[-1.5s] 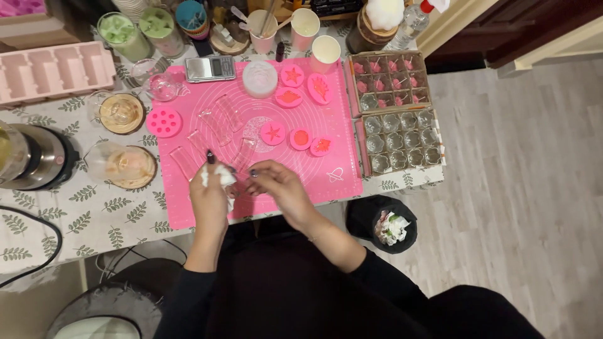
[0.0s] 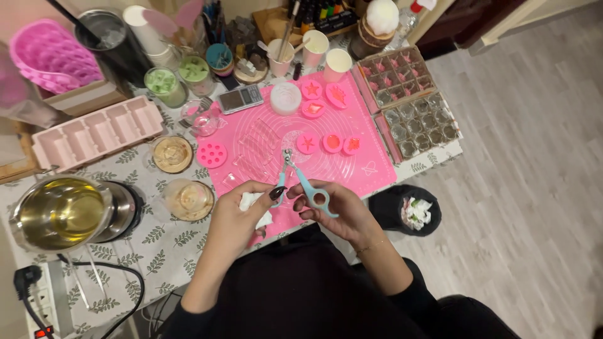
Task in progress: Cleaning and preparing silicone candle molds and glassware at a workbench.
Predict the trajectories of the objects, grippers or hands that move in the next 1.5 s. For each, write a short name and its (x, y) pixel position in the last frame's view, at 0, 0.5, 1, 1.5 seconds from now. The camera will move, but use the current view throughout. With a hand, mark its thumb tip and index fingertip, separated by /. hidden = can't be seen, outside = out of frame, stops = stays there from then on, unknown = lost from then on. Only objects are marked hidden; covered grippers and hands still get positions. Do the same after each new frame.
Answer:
light blue scissor-style clippers: (298, 183) (292, 189) (334, 184) (322, 198)
crumpled white tissue: (254, 207) (241, 214) (266, 201) (247, 215)
left hand: (274, 194)/(277, 195) (261, 199)/(257, 193) (279, 209)/(261, 192) (258, 220)/(242, 201)
right hand: (316, 185)/(294, 189) (302, 206)/(273, 175) (332, 196)/(328, 178) (323, 211)/(332, 182)

